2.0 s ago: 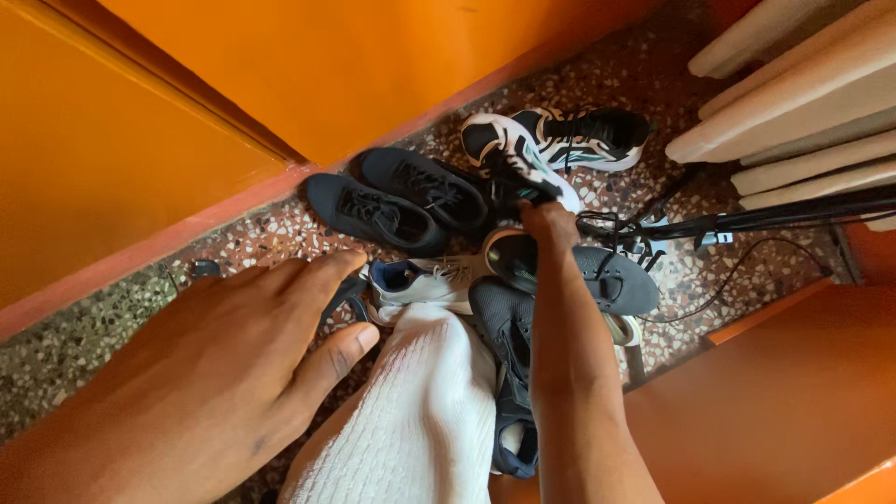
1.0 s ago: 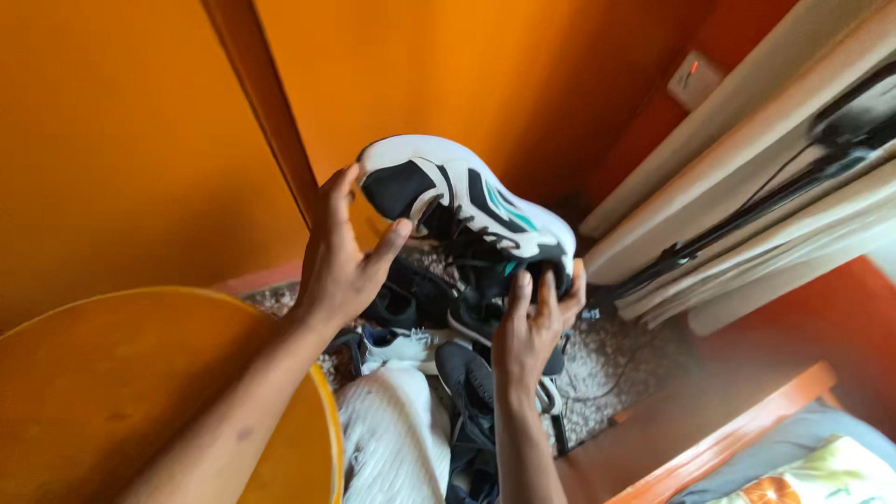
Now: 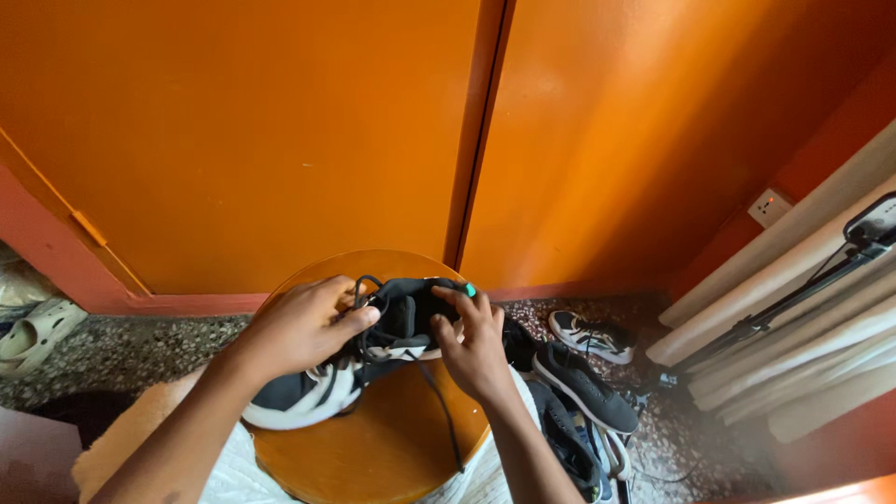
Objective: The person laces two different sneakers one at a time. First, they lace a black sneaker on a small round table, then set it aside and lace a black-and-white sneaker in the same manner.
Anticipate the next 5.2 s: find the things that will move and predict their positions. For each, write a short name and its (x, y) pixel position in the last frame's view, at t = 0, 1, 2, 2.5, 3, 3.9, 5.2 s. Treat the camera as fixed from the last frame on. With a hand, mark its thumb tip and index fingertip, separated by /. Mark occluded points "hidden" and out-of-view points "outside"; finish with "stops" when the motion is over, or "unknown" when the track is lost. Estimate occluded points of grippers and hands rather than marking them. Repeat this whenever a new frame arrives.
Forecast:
black-and-white sneaker with teal heel tab: (361, 347) (376, 402) (341, 380) (338, 376) (336, 378) (349, 368) (341, 372)
black shoelace: (367, 329) (375, 409) (327, 350) (322, 342) (319, 347) (324, 358) (312, 320)
left hand: (367, 314)/(353, 306) (374, 371)/(381, 344) (299, 264)/(309, 268) (271, 246)/(286, 257) (271, 243)/(289, 256) (339, 273)/(343, 272) (273, 256)/(271, 255)
right hand: (438, 320)/(439, 292) (396, 279)/(392, 267) (377, 269)/(374, 259) (385, 248)/(386, 253) (362, 224)/(389, 250) (381, 208)/(394, 242) (391, 206)/(409, 250)

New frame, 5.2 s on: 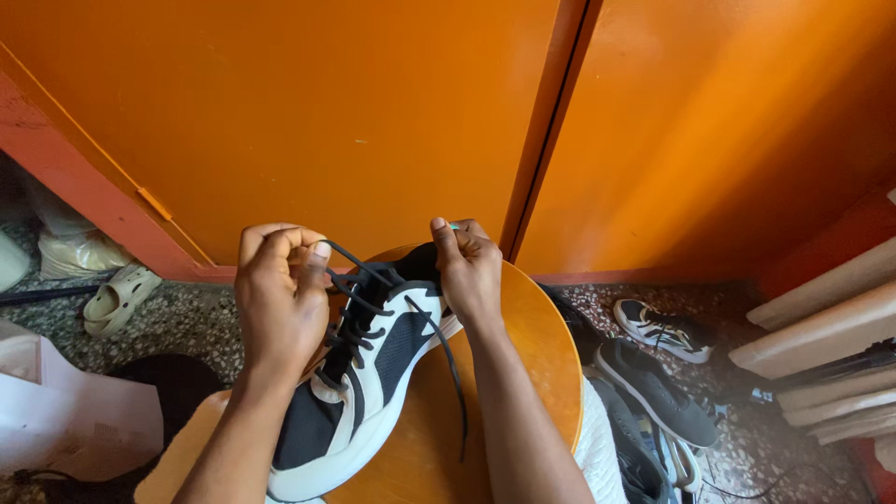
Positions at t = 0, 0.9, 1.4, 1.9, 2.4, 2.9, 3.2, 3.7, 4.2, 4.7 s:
black-and-white sneaker with teal heel tab: (364, 375) (384, 391) (367, 388) (353, 383) (360, 386) (380, 393) (394, 394) (413, 394) (389, 384) (391, 385)
black shoelace: (364, 305) (420, 342) (380, 331) (343, 309) (361, 326) (457, 367) (457, 367) (457, 367) (457, 367) (378, 364)
left hand: (327, 248)/(323, 247) (417, 333)/(431, 326) (367, 287)/(368, 286) (273, 238)/(265, 233) (302, 252)/(294, 246) (405, 334)/(400, 323) (428, 368)/(433, 352) (413, 329)/(399, 322) (376, 316)/(361, 292) (375, 319)/(359, 297)
right hand: (435, 221)/(443, 266) (439, 226)/(442, 266) (428, 245)/(443, 264) (427, 243)/(441, 261) (442, 225)/(440, 257) (453, 220)/(444, 248) (461, 215)/(449, 252) (430, 228)/(426, 249) (390, 297)/(391, 296) (414, 309)/(398, 296)

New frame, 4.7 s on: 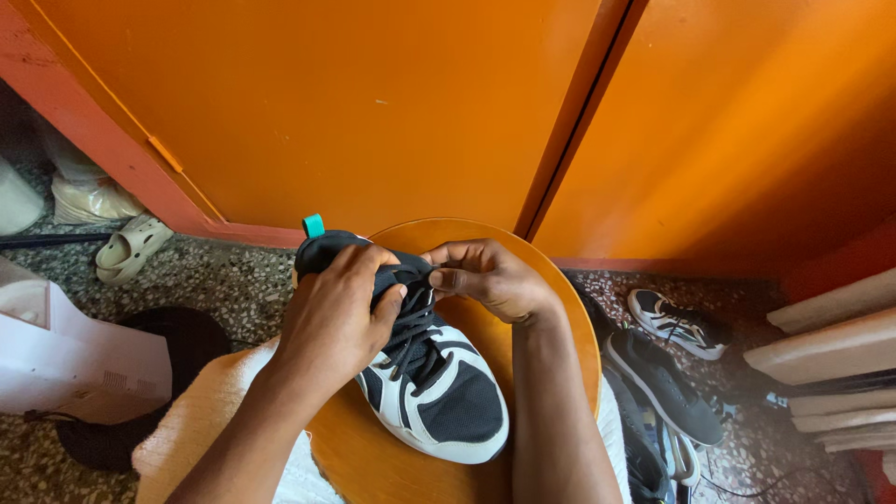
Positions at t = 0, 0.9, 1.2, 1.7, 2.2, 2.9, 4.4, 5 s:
black-and-white sneaker with teal heel tab: (412, 357) (414, 355) (417, 354) (428, 322) (416, 337) (406, 339) stops
black shoelace: (412, 333) (414, 327) (419, 315) (397, 250) (423, 316) (423, 316) (407, 319) (408, 323)
left hand: (401, 289)/(386, 265) (396, 269)/(392, 264) (377, 253)/(374, 248) (221, 182)/(217, 181) (386, 301)/(359, 248) (355, 289)/(366, 257) (358, 246)/(369, 232) (344, 255)/(367, 229)
right hand: (440, 283)/(423, 269) (412, 271)/(415, 265) (424, 265)/(428, 269) (467, 242)/(468, 252) (437, 250)/(439, 239) (397, 281)/(406, 274) (390, 274)/(396, 252) (390, 296)/(391, 245)

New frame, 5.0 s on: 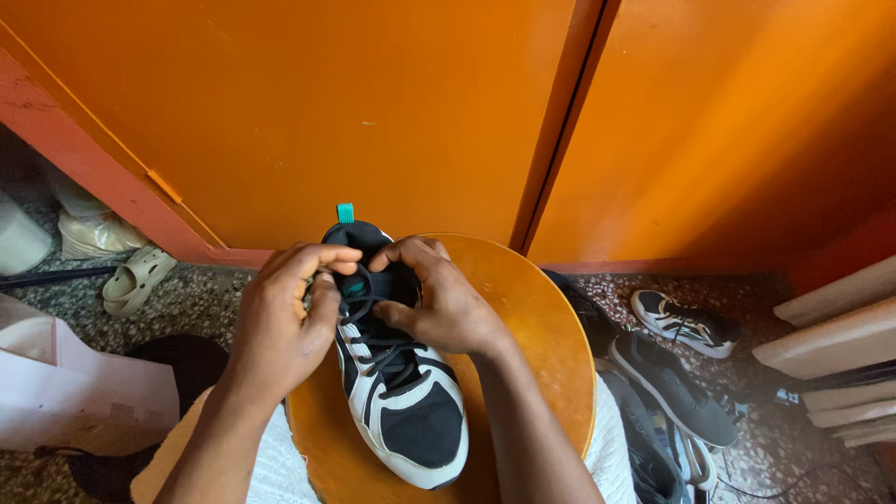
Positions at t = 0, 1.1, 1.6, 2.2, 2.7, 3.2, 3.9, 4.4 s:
black-and-white sneaker with teal heel tab: (395, 361) (393, 368) (415, 351) (398, 371) (395, 369) (408, 359) (422, 359) (421, 354)
black shoelace: (389, 347) (377, 344) (420, 302) (378, 344) (378, 339) (443, 310) (417, 336) (389, 324)
left hand: (331, 279)/(352, 252) (331, 290)/(341, 265) (348, 303)/(350, 289) (346, 302)/(353, 274) (344, 300)/(356, 274) (334, 317)/(344, 303) (392, 318)/(384, 309) (137, 224)/(184, 266)
right hand: (380, 317)/(378, 265) (367, 300)/(363, 288) (486, 215)/(492, 216) (379, 307)/(372, 284) (380, 300)/(374, 287) (586, 208)/(587, 217) (431, 254)/(442, 224) (442, 258)/(439, 238)

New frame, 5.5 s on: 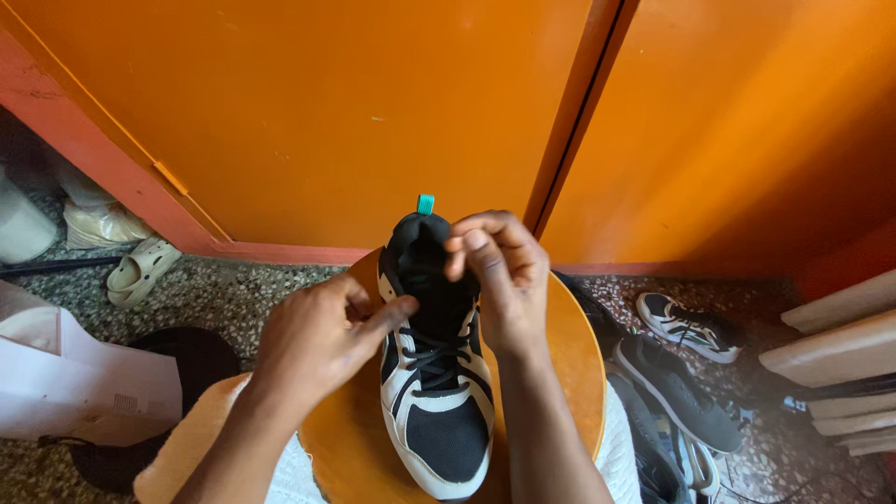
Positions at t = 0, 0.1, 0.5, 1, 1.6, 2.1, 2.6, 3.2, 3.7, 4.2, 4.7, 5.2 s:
black-and-white sneaker with teal heel tab: (434, 358) (433, 357) (416, 369) (409, 367) (421, 345) (421, 344) (416, 336) (408, 357) (416, 347) (405, 350) (398, 346) (391, 372)
black shoelace: (437, 353) (437, 353) (405, 359) (395, 356) (416, 334) (407, 329) (441, 308) (489, 282) (408, 337) (446, 306) (447, 361) (447, 361)
left hand: (412, 306)/(360, 317) (415, 309)/(367, 315) (380, 291)/(356, 301) (381, 286)/(356, 293) (392, 279)/(367, 291) (390, 276)/(373, 280) (386, 273)/(367, 297) (389, 282)/(374, 295) (388, 280)/(368, 297) (385, 282)/(363, 300) (373, 282)/(351, 255) (417, 273)/(409, 236)
right hand: (466, 233)/(459, 234) (441, 243)/(437, 242) (399, 312)/(396, 298) (393, 301)/(399, 289) (433, 272)/(420, 233) (402, 285)/(401, 274) (518, 230)/(529, 232) (401, 291)/(381, 245) (434, 266)/(433, 264) (572, 208)/(578, 209) (437, 227)/(458, 223) (370, 271)/(405, 246)

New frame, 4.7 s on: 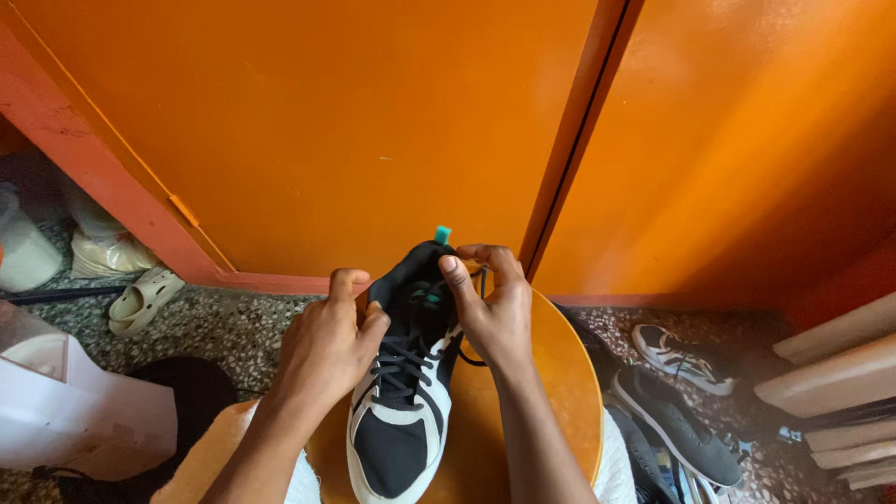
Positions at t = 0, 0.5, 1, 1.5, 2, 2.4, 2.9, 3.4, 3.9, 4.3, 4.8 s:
black-and-white sneaker with teal heel tab: (406, 371) (399, 396) (447, 353) (402, 400) (443, 392) (446, 380) (451, 381) (446, 378) (450, 374) (453, 367) (450, 367)
black shoelace: (403, 361) (403, 361) (403, 361) (403, 361) (403, 361) (403, 361) (403, 361) (403, 361) (403, 361) (461, 346) (453, 349)
left hand: (383, 309)/(362, 283) (423, 301)/(417, 266) (436, 312)/(432, 282) (465, 311)/(437, 270) (455, 332)/(451, 311) (449, 334)/(445, 322) (455, 325)/(455, 322) (442, 338)/(442, 332) (455, 324)/(460, 313) (461, 324)/(464, 311) (451, 312)/(445, 310)
right hand: (445, 258)/(463, 254) (384, 298)/(416, 275) (257, 495)/(282, 392) (360, 321)/(399, 259) (451, 262)/(464, 251) (460, 252)/(471, 251) (467, 246)/(470, 250) (462, 250)/(470, 255) (480, 245)/(478, 244) (487, 245)/(478, 268) (449, 274)/(451, 269)

